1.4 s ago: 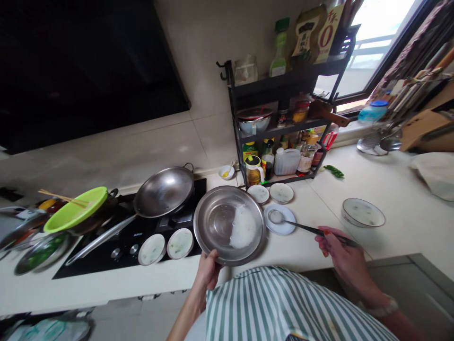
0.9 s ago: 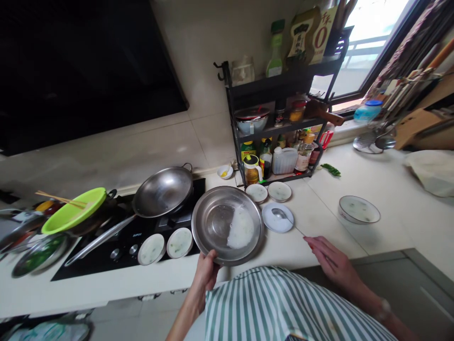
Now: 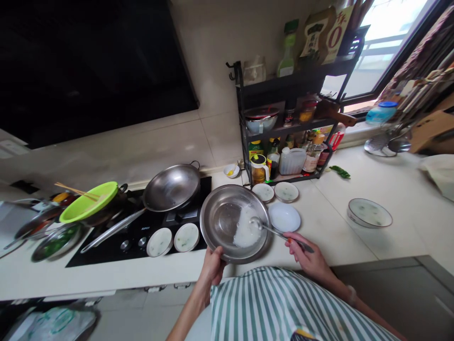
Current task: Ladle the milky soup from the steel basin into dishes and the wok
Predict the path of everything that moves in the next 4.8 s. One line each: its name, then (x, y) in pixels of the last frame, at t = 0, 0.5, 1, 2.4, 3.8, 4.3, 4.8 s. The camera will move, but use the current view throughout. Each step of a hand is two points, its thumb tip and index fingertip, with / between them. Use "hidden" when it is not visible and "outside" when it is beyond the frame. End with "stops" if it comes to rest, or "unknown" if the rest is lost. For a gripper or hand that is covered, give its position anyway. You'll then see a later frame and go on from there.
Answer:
long-handled steel ladle: (280, 234) (285, 231) (288, 230) (308, 223) (286, 227) (303, 223) (321, 224)
right hand: (291, 239)/(284, 236) (297, 232)/(292, 230) (302, 228)/(298, 228) (322, 234)/(314, 227) (299, 226)/(295, 225) (317, 223)/(313, 222) (334, 225)/(330, 224)

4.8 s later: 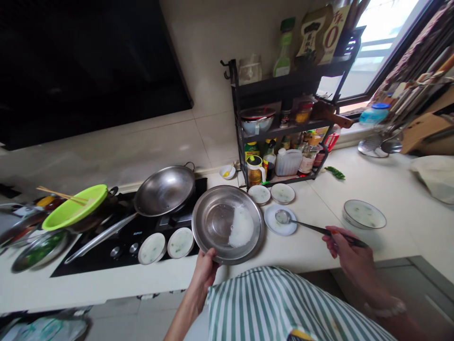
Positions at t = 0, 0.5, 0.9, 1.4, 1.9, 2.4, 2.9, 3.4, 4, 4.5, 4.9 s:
long-handled steel ladle: (317, 228) (309, 231) (293, 229) (272, 234) (280, 230) (284, 229) (314, 229) (309, 232) (293, 229) (278, 234) (282, 234)
right hand: (331, 230)/(326, 228) (320, 246)/(311, 238) (307, 232)/(301, 228) (284, 236)/(277, 234) (292, 229)/(288, 228) (299, 229)/(295, 228) (327, 231)/(323, 228) (320, 247)/(311, 240) (308, 235)/(301, 230) (289, 236)/(282, 233) (295, 233)/(290, 232)

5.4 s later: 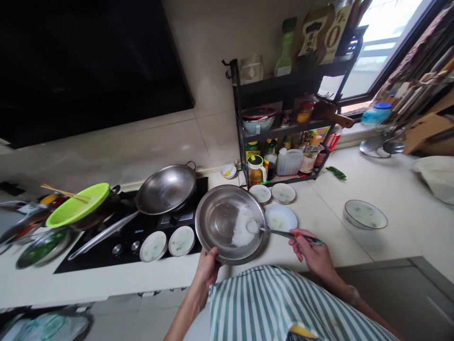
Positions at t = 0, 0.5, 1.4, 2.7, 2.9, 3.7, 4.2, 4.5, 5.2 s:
long-handled steel ladle: (283, 233) (298, 227) (314, 230) (281, 235) (282, 237) (308, 229) (316, 232) (315, 232) (278, 232)
right hand: (295, 232)/(291, 231) (316, 229)/(310, 227) (327, 240)/(320, 233) (295, 234)/(291, 233) (296, 235)/(291, 234) (323, 232)/(319, 230) (329, 245)/(321, 236) (329, 244)/(321, 236) (288, 242)/(280, 237)

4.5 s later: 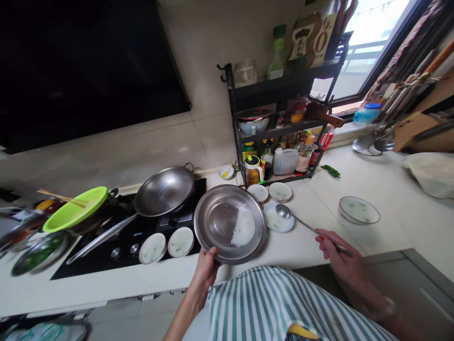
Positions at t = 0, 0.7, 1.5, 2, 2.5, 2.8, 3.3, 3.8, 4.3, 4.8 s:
long-handled steel ladle: (311, 228) (275, 229) (278, 228) (280, 228) (283, 227) (305, 220) (305, 229) (280, 226) stops
right hand: (324, 238)/(317, 232) (285, 238)/(277, 234) (291, 227)/(287, 227) (291, 226)/(288, 226) (297, 226)/(293, 225) (319, 222)/(315, 220) (316, 243)/(310, 236) (294, 233)/(286, 229) (287, 228)/(282, 225) (290, 227)/(286, 225)

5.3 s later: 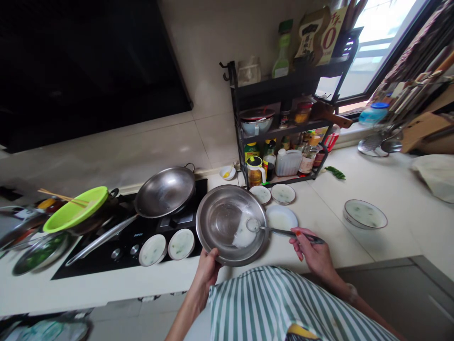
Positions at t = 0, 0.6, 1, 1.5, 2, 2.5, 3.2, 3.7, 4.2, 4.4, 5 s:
long-handled steel ladle: (283, 232) (316, 227) (311, 232) (275, 229) (279, 230) (283, 229) (292, 228) (314, 230) (311, 227) (287, 228) (278, 229)
right hand: (296, 231)/(292, 230) (330, 230)/(325, 227) (324, 249)/(315, 240) (286, 238)/(278, 234) (290, 229)/(287, 228) (296, 229)/(292, 227) (307, 228)/(303, 226) (327, 241)/(320, 234) (326, 233)/(321, 228) (301, 233)/(294, 229) (289, 229)/(284, 227)

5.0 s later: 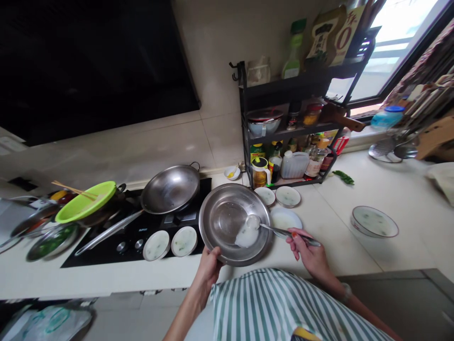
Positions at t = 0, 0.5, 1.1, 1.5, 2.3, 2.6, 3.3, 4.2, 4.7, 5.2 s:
long-handled steel ladle: (282, 232) (286, 233) (296, 232) (322, 233) (280, 230) (280, 232) (287, 234) (305, 230) (316, 237) (290, 230)
right hand: (294, 233)/(288, 230) (299, 233)/(294, 231) (312, 233)/(307, 232) (336, 239)/(330, 234) (293, 242)/(284, 236) (292, 234)/(286, 232) (300, 233)/(296, 232) (322, 232)/(317, 230) (329, 254)/(320, 246) (304, 239)/(295, 233)

